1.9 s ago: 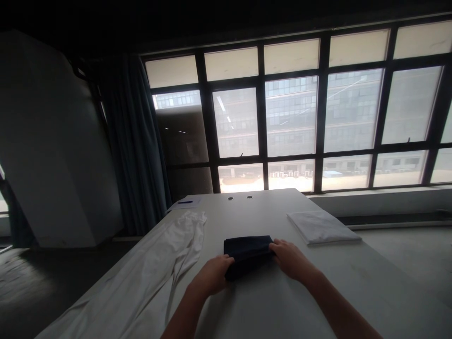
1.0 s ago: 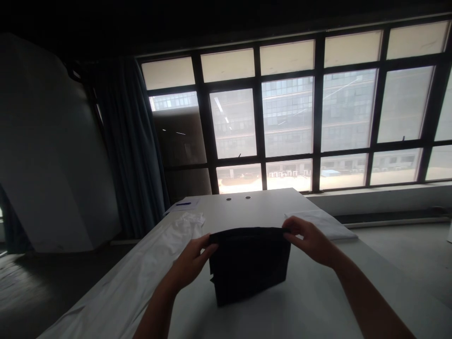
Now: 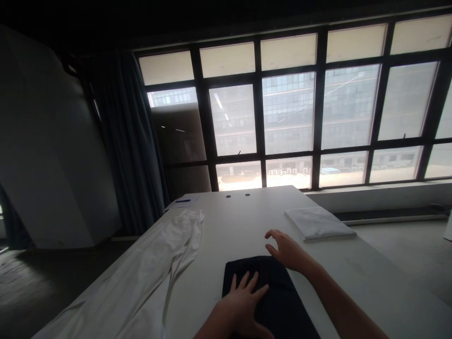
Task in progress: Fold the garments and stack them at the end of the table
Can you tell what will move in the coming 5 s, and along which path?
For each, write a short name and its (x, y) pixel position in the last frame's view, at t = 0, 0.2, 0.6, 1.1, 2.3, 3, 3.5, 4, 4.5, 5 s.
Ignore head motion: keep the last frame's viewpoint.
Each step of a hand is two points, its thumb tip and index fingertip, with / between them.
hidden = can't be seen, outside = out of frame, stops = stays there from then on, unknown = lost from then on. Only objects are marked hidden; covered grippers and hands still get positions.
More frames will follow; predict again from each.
dark navy garment: (265, 294) (260, 280) (241, 265) (240, 262) (240, 263) (252, 298) (251, 300) (242, 278) (258, 244) (258, 246)
left hand: outside/(270, 283) (264, 297)/(255, 262) (265, 311)/(257, 284) (258, 296)/(260, 285) (267, 290)/(262, 270) (253, 285)/(254, 273) (254, 280)/(246, 256) (232, 259)/(230, 250) (250, 278)/(255, 265) (243, 273)/(247, 263)
right hand: (269, 245)/(267, 239) (268, 246)/(266, 240) (276, 279)/(272, 273) (271, 274)/(266, 275) (261, 258)/(256, 256) (255, 268)/(254, 267) (254, 268)/(256, 253) (224, 335)/(226, 315) (257, 266)/(259, 259) (253, 267)/(251, 264)

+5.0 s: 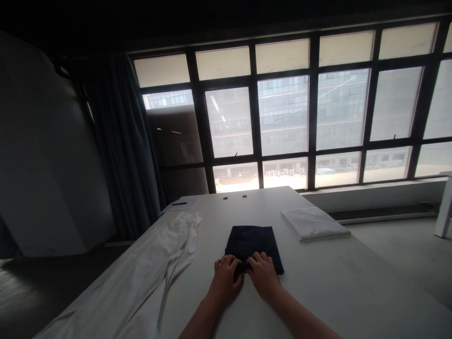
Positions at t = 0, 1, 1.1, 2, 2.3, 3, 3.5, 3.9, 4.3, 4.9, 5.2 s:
dark navy garment: (254, 248) (248, 242) (248, 243) (255, 290) (257, 281) (249, 250) (251, 248) (274, 245) (343, 262) (311, 219) (311, 219)
left hand: (239, 275)/(243, 265) (226, 256)/(233, 249) (226, 251)/(231, 244) (220, 266)/(223, 265) (216, 269)/(219, 265) (247, 280)/(247, 274) (243, 262)/(243, 266) (222, 242)/(227, 250) (215, 237)/(219, 247) (223, 239)/(226, 251) (230, 252)/(230, 255)
right hand: (249, 269)/(247, 266) (276, 254)/(267, 250) (277, 246)/(272, 246) (260, 269)/(264, 266) outside/(232, 314) (271, 260)/(262, 262) (255, 258)/(249, 257) (288, 228)/(280, 222) (327, 220)/(321, 216) (315, 238)/(317, 229) (302, 252)/(303, 242)

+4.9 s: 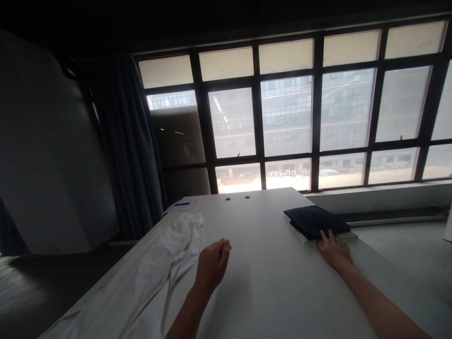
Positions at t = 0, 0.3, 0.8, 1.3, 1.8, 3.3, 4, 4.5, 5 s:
white long-sleeved shirt: (145, 279) (145, 279) (145, 279) (165, 280) (191, 283) (243, 282) (245, 297) (232, 303) (249, 301)
left hand: (228, 242)/(230, 253) (234, 254)/(234, 257) unknown
right hand: (321, 241)/(323, 232) (307, 256)/(308, 245) (273, 276)/(273, 259) (269, 268)/(267, 278) (274, 248)/(273, 258) (298, 249)/(300, 231) (279, 266)/(261, 252) (257, 334)/(244, 286) (280, 264)/(271, 258)

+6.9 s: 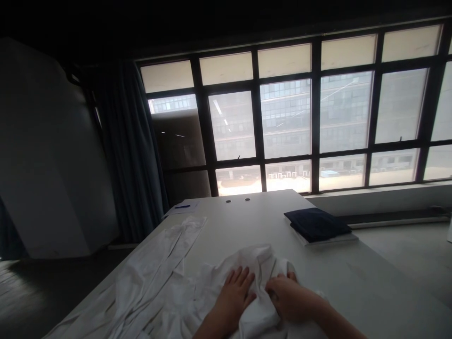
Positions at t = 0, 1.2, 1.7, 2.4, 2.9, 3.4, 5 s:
white long-sleeved shirt: (247, 297) (261, 305) (273, 303) (262, 305) (250, 301) (250, 305) (253, 293)
left hand: (254, 294)/(256, 274) (248, 281)/(252, 284) (243, 279)/(247, 279) (258, 300)/(262, 294) (227, 276)/(221, 262) (225, 294)/(222, 275) (225, 285)/(216, 264)

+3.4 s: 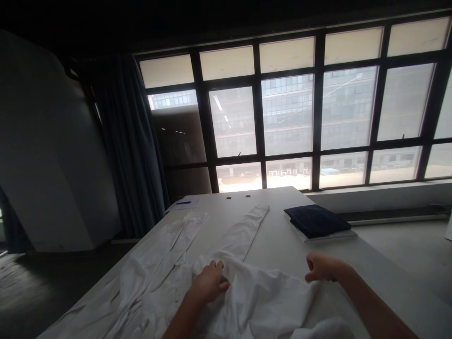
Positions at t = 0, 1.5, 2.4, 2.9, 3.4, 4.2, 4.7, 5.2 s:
white long-sleeved shirt: (251, 297) (254, 286) (250, 284) (250, 283) (249, 283) (252, 272) (250, 260) (250, 252)
left hand: (226, 287)/(223, 268) (226, 278)/(218, 258) (222, 266)/(218, 254) unknown
right hand: (308, 279)/(313, 274) (281, 276)/(283, 259) (275, 266)/(278, 251) unknown

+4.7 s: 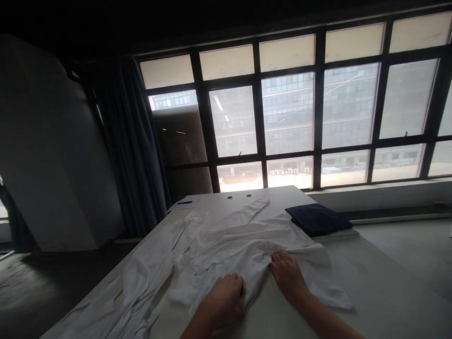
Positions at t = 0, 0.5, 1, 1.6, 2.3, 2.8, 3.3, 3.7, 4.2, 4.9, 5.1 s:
white long-sleeved shirt: (251, 259) (251, 251) (252, 246) (243, 239) (248, 265) (244, 253) (250, 264) (250, 264) (253, 268) (249, 269) (249, 268)
left hand: (242, 319)/(243, 297) (250, 275)/(253, 272) (243, 269)/(248, 269) (202, 230)/(202, 238) (230, 293)/(231, 275) (232, 272)/(228, 255) (223, 296)/(218, 285) (240, 279)/(238, 260) (206, 288)/(208, 269) (212, 313)/(211, 284) (211, 299)/(211, 274)
right hand: (272, 264)/(271, 260) (278, 253)/(276, 256) (281, 261)/(276, 259) (294, 233)/(292, 236) (305, 250)/(306, 254) (283, 259)/(283, 251) (287, 296)/(293, 301) (275, 270)/(277, 252) (313, 280)/(310, 262) (318, 299)/(312, 279) (308, 292)/(303, 269)

